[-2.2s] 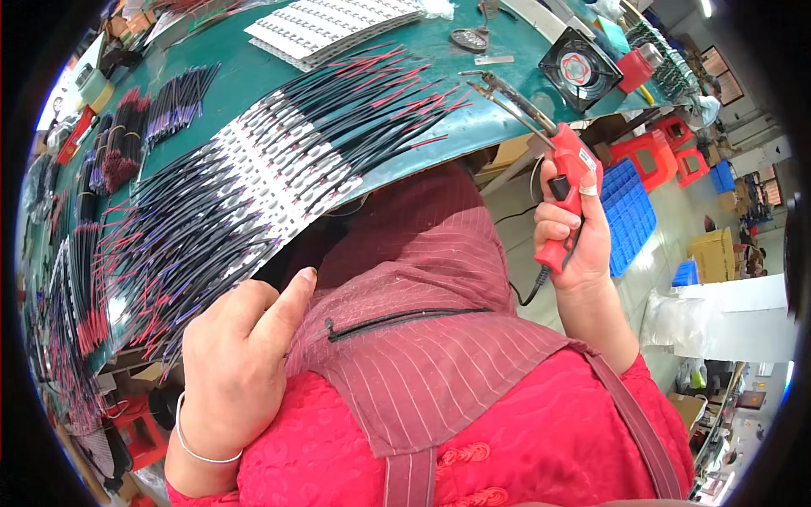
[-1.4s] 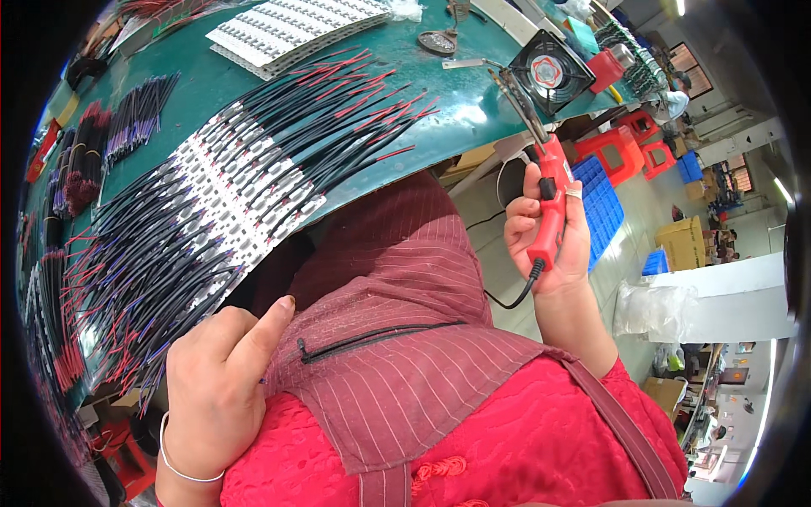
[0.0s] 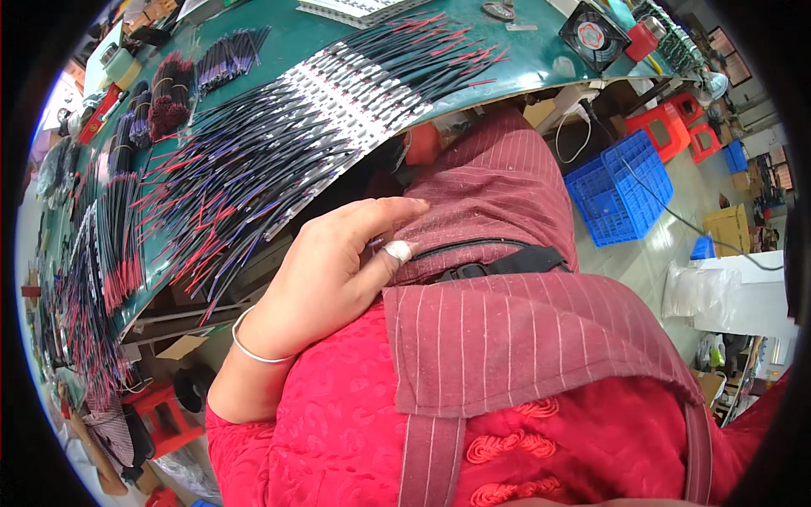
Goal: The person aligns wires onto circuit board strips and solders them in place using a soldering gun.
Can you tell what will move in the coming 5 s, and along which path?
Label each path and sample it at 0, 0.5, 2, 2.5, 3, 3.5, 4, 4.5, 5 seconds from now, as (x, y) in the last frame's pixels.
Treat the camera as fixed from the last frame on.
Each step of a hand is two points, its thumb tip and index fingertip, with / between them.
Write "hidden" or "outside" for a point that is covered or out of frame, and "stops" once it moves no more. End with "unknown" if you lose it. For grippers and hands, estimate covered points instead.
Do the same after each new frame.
red soldering gun: (730, 79) (711, 53) (535, 11) (534, 11) (537, 12) (539, 21) (537, 38) (537, 44) (532, 46)
small bunch of red-tipped black wires: hidden hidden hidden hidden (358, 59) (365, 56) (369, 66) (378, 75) (334, 51)
left hand: (392, 248)/(419, 205) (376, 272)/(396, 232) (266, 35)/(251, 27) (311, 79)/(310, 48) (309, 78)/(312, 60) (325, 77)/(330, 64) (340, 88)/(345, 58) (350, 82)/(357, 64) (329, 74)/(331, 70)

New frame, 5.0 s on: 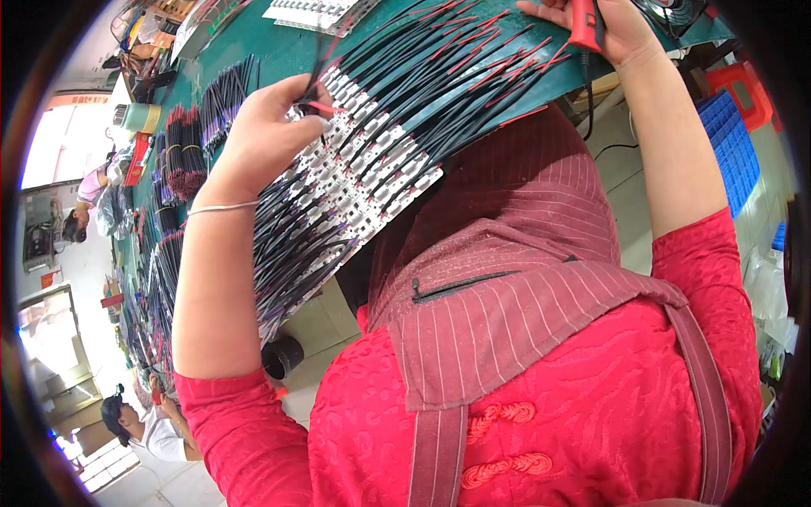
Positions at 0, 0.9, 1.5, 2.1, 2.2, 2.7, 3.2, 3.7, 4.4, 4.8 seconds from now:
red soldering gun: (583, 15) (589, 19) (585, 16) (590, 28) (589, 28) (587, 32) (583, 32) (586, 31) (577, 2) outside
red-tipped black wire: hidden hidden hidden hidden hidden (366, 97) (340, 181) (297, 236) hidden hidden
left hand: (316, 124)/(319, 113) (236, 250)/(247, 206) (369, 205)/(348, 131) (364, 170)/(348, 118) (363, 167)/(347, 125) (365, 158)/(355, 132) (334, 157)/(336, 140) (258, 262)/(259, 250) (374, 260)/(311, 172) (382, 257)/(318, 186)

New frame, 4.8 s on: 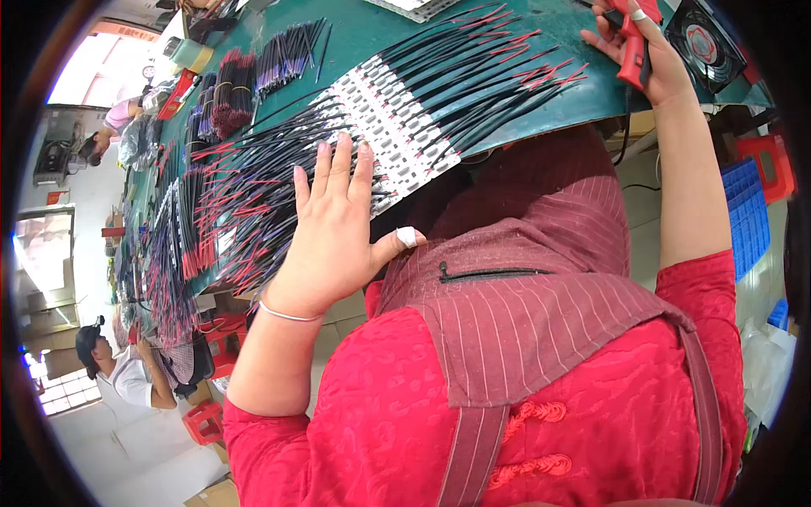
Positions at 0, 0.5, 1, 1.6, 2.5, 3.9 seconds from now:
white circuit board panel with attached wires: (375, 133) (379, 136) (374, 136) (368, 139) (386, 110) (386, 110)
bunch of purple-tipped black wires: (286, 56) (286, 56) (286, 56) (286, 56) (286, 56) (299, 19)
left hand: (406, 229)/(362, 147) (361, 141)/(328, 100) (332, 144)/(310, 111) (357, 144)/(323, 102) (353, 76)/(328, 52) (300, 35)/(290, 35)
right hand: (637, 3)/outside (639, 11)/(607, 1) (643, 12)/(611, 2) (646, 16)/(615, 8) (654, 27)/(618, 19) (652, 24)/(614, 20)

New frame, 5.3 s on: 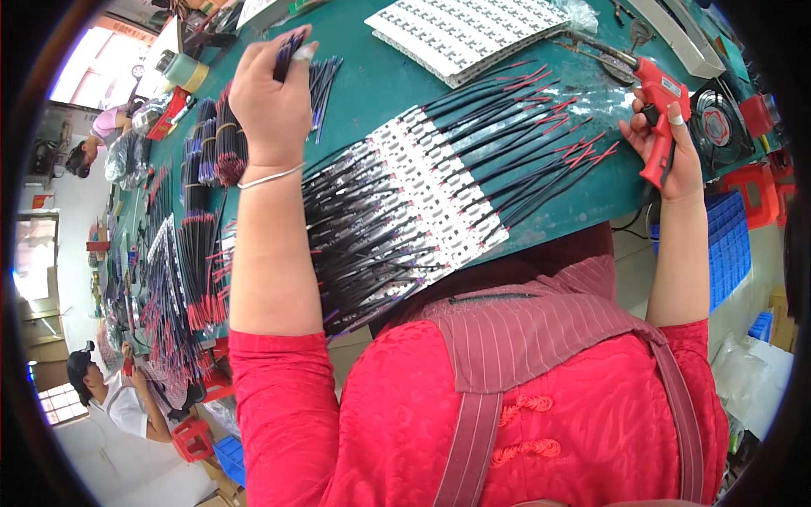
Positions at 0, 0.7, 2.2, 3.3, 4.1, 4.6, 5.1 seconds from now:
red soldering gun: (661, 91) (698, 82) (483, 139) (462, 142) (482, 135) (483, 143) (478, 145)
bunch of purple-tipped black wires: (289, 55) (345, 159) (365, 165) (362, 165) (358, 164) stops
left hand: (305, 43)/(302, 28) (336, 163)/(360, 140) (349, 163)/(367, 146) (343, 167)/(367, 141) (337, 167)/(364, 142) stops
right hand: (674, 106)/(639, 89) (713, 105)/(669, 76) (463, 194)/(462, 172) (452, 193)/(450, 159) (468, 190)/(463, 158) (466, 198)/(468, 173) (463, 198)/(464, 173)

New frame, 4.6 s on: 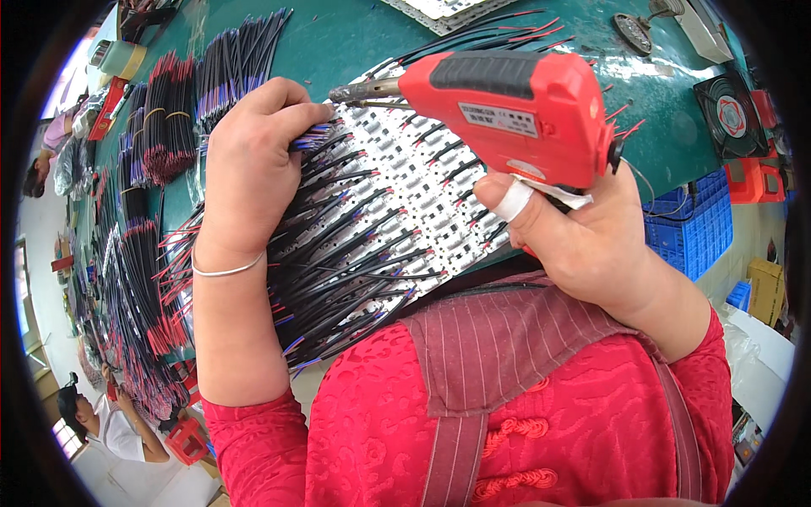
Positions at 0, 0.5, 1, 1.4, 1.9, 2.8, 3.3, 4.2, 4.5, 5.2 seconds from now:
red soldering gun: (507, 110) (498, 112) (498, 108) (517, 89) (506, 96) (508, 95) (496, 100) (501, 95) (531, 83) (492, 87)
left hand: (283, 142)/(323, 108) (285, 141)/(326, 109) (297, 139)/(327, 112) (298, 134)/(328, 111) (295, 140)/(327, 110) stops
right hand: (483, 191)/(481, 152) (476, 190)/(475, 151) (479, 187)/(473, 149) (488, 170)/(483, 137) (486, 173)/(474, 142) (483, 172)/(474, 128) (474, 170)/(468, 126) (479, 170)/(470, 129) (504, 170)/(486, 120) (474, 165)/(466, 126)

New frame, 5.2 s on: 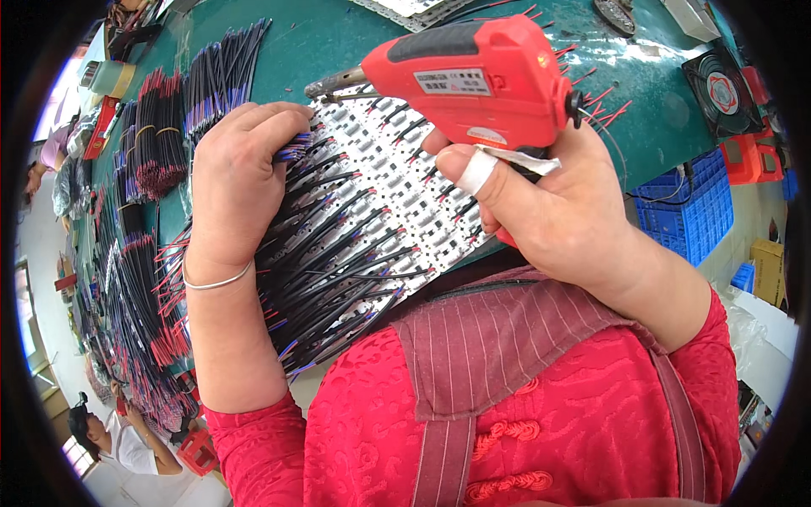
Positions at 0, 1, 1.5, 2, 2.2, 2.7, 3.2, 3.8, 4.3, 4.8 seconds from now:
red soldering gun: (463, 79) (510, 66) hidden (692, 98) (641, 108) (530, 103) (509, 123) (493, 132) (530, 107) (519, 124)
bunch of purple-tipped black wires: (290, 147) (295, 146) (245, 143) (280, 145) (299, 150) (304, 157) (309, 156) (310, 157) (310, 154) (301, 153)
left hand: (273, 148)/(300, 123) (269, 150)/(296, 123) (236, 148)/(262, 86) (260, 156)/(288, 115) (276, 159)/(307, 118) (275, 164)/(306, 127) (282, 163)/(311, 128) (283, 165)/(312, 127) (285, 162)/(311, 127) (278, 163)/(309, 126)
right hand: (449, 159)/(440, 120) (485, 143)/(466, 108) (753, 111)/(742, 133) unknown

